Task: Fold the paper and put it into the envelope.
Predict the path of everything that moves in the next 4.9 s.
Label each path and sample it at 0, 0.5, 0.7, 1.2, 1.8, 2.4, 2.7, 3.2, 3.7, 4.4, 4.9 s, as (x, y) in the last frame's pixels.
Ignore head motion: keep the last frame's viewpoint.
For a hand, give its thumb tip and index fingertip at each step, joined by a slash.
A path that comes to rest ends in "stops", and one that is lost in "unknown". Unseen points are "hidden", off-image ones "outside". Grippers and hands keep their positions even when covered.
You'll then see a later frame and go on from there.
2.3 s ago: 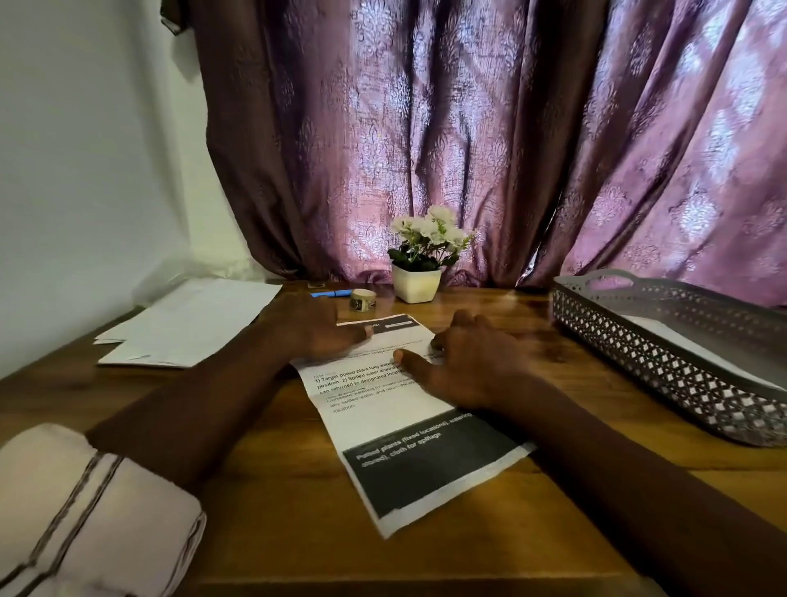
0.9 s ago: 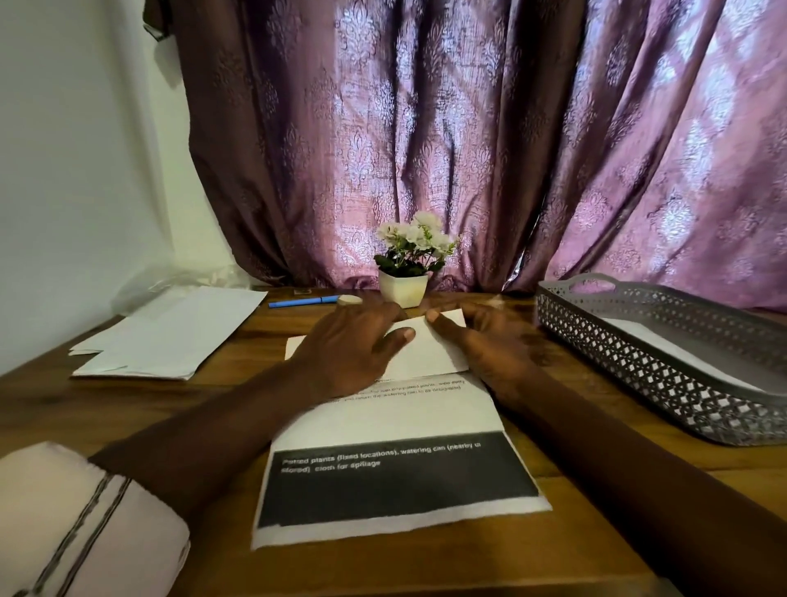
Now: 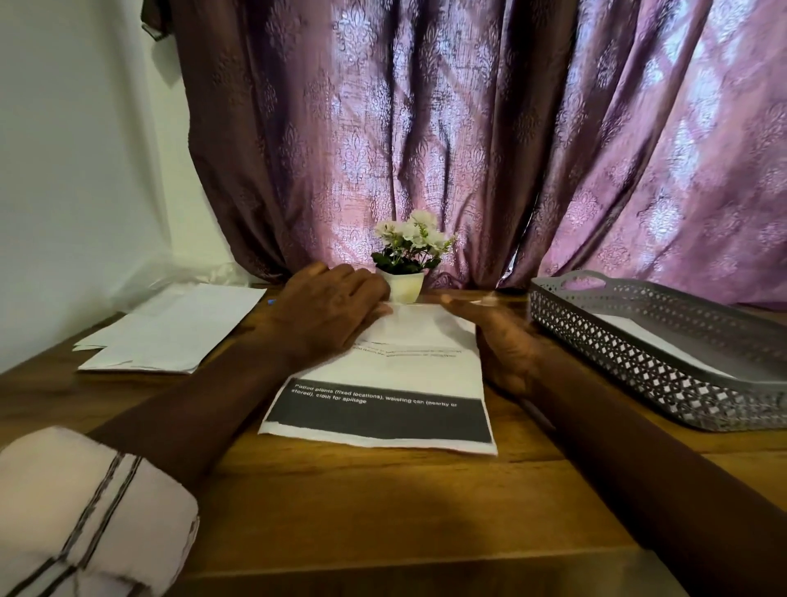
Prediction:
printed paper sheet: (387, 375) (386, 371) (392, 364) (399, 367) (382, 363) (348, 354) (351, 352) (341, 353) (340, 354) (323, 349) (323, 349)
white envelope with yellow flap strip: (191, 325) (191, 325) (191, 325) (191, 325) (191, 325) (241, 311) (285, 253) (273, 334) (263, 321) (432, 285) (438, 308)
plain white envelope: hidden hidden hidden hidden hidden hidden hidden (243, 376) (152, 334) (180, 331) (180, 331)
left hand: (390, 302)/(378, 292) (408, 350)/(402, 308) (396, 362)/(398, 313) (393, 360)/(400, 349) (339, 351)/(330, 345) (242, 345)/(227, 323) (285, 276)/(272, 275) (276, 334)/(224, 317) (276, 326)/(213, 312) (380, 312)/(363, 266) (395, 338)/(401, 308)
right hand: (442, 303)/(428, 309) (436, 345)/(428, 303) (437, 333)/(435, 305) (424, 358)/(413, 355) (421, 352)/(410, 353) (359, 384)/(358, 352) (366, 350)/(366, 317) (385, 351)/(388, 358) (384, 358)/(384, 355) (433, 301)/(435, 289) (459, 277)/(434, 283)

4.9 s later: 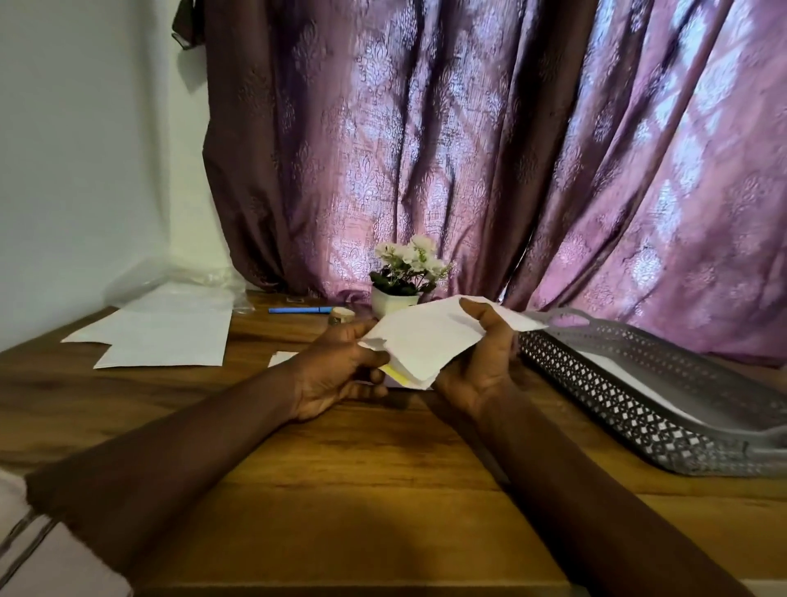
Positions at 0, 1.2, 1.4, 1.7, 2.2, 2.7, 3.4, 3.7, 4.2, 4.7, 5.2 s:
printed paper sheet: (285, 359) (285, 359) (285, 359) (285, 359) (285, 359) (285, 359) (285, 359) (379, 370) (386, 349) (397, 355) (424, 362)
white envelope with yellow flap strip: (437, 332) (437, 332) (434, 333) (440, 321) (437, 322) (435, 331) (479, 329) (483, 335) (496, 334) (496, 318) (484, 318)
left hand: (392, 358)/(398, 329) (441, 406)/(451, 329) (448, 428)/(452, 328) (446, 398)/(440, 323) (457, 424)/(452, 339) (459, 436)/(447, 364) (376, 344)/(366, 319) (366, 371)/(335, 337) (365, 330)/(370, 340) (377, 337)/(375, 343) (388, 361)/(391, 319)
right hand: (458, 304)/(432, 308) (434, 311)/(418, 316) (429, 312)/(407, 319) (455, 305)/(443, 306) (459, 282)/(418, 295) (457, 282)/(423, 300) (521, 285)/(492, 292) (530, 289)/(504, 303) (546, 291)/(509, 301) (537, 281)/(495, 288) (524, 290)/(499, 291)

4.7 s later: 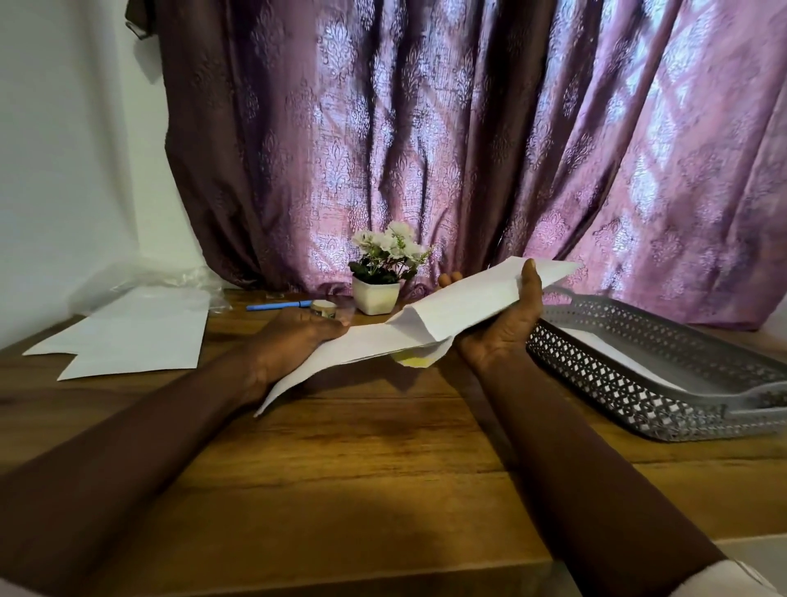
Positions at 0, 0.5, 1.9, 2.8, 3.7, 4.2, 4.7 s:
printed paper sheet: (359, 343) (380, 349) (354, 386) hidden hidden hidden hidden
white envelope with yellow flap strip: (473, 300) (462, 301) (396, 328) (434, 315) (421, 323) (415, 325) (413, 310)
left hand: (354, 327)/(354, 334) (365, 351)/(368, 309) (370, 349)/(359, 328) (385, 348)/(389, 330) (380, 351)/(405, 315) (378, 338)/(389, 334) (374, 348)/(385, 328)
right hand: (514, 261)/(472, 270) (501, 270)/(477, 273) (418, 284)/(382, 294) (443, 311)/(417, 304) (422, 319)/(394, 309) (412, 323)/(388, 316) (390, 335)/(376, 319)

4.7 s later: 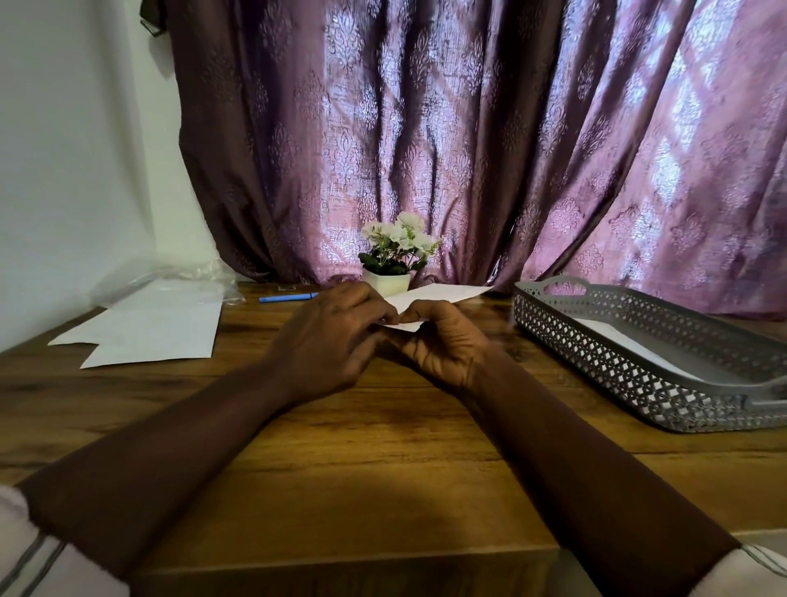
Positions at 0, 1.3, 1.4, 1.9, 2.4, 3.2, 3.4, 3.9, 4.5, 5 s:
white envelope with yellow flap strip: (421, 299) (385, 351) (389, 353) (362, 362) stops
small roll of clear tape: hidden (329, 303) (329, 303) (336, 300) (365, 301) (377, 303) (382, 304) (381, 301) (385, 297) (379, 303)
left hand: (382, 338)/(393, 317) (302, 325)/(300, 315) (302, 326)/(303, 324) (336, 305)/(331, 283) (362, 323)/(360, 316) (375, 327)/(371, 306) (371, 325)/(373, 302) (369, 316)/(368, 307) (371, 309)/(366, 290) (372, 306)/(373, 289)
right hand: (398, 325)/(385, 309) (291, 376)/(293, 340) (291, 365)/(291, 344) (355, 340)/(346, 343) (371, 320)/(377, 281) (390, 317)/(386, 293) (399, 309)/(387, 295) (382, 328)/(388, 284) (400, 317)/(396, 289) (388, 323)/(378, 309)

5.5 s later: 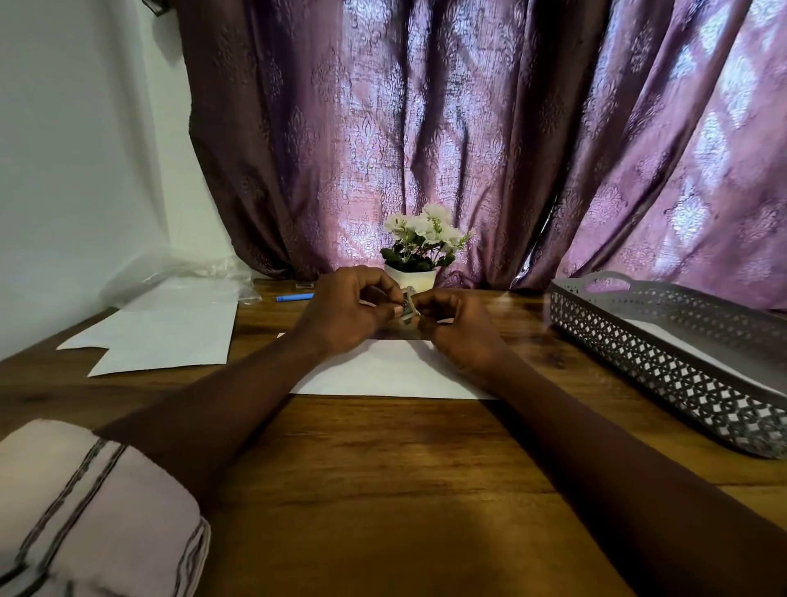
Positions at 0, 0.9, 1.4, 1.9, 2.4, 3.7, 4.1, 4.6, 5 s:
small roll of clear tape: (408, 306) (403, 304) (420, 308) (411, 296) (396, 278) (356, 310) (390, 314) (409, 314) (412, 312)
left hand: (395, 313)/(397, 300) (397, 310)/(394, 272) (359, 282)/(363, 279) (414, 304)/(406, 296) (392, 275)/(391, 283) (352, 304)/(351, 300) (386, 335)/(378, 313) (393, 329)/(396, 316) (401, 332)/(402, 325)
right hand: (418, 324)/(405, 311) (418, 315)/(410, 316) (441, 292)/(421, 298) (429, 275)/(410, 292) (460, 282)/(460, 305) (472, 303)/(459, 309) (411, 323)/(407, 311) (414, 318)/(413, 308) (414, 332)/(414, 293)

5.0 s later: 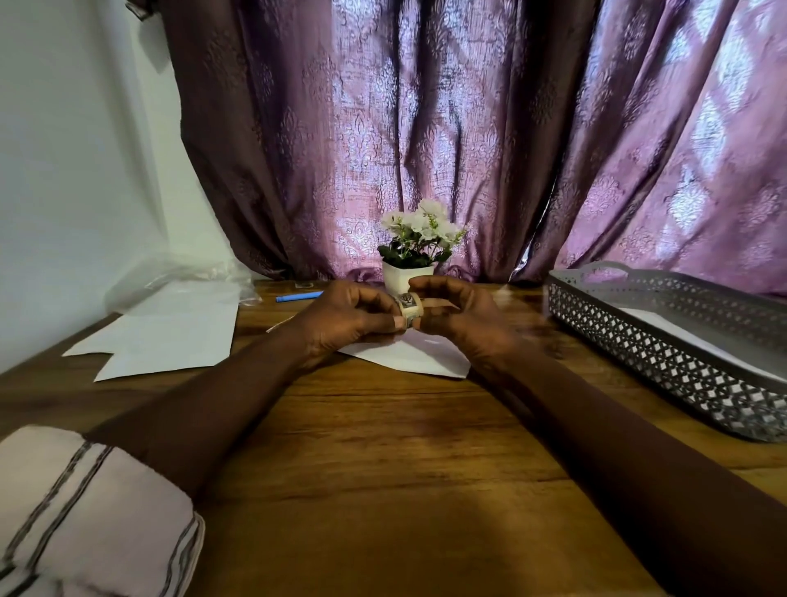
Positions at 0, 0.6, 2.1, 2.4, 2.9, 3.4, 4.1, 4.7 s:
left hand: (399, 329)/(400, 322) (398, 328)/(394, 300) (399, 308)/(398, 299) (397, 302)/(395, 298) (395, 292)/(398, 292) (405, 312)/(404, 300) (401, 305)/(398, 298) (403, 317)/(405, 301)
right hand: (411, 329)/(410, 290) (419, 325)/(412, 293) (422, 326)/(425, 311) (419, 324)/(423, 309) (417, 319)/(422, 308) (427, 302)/(422, 300) (421, 310)/(425, 299) (434, 302)/(428, 297)

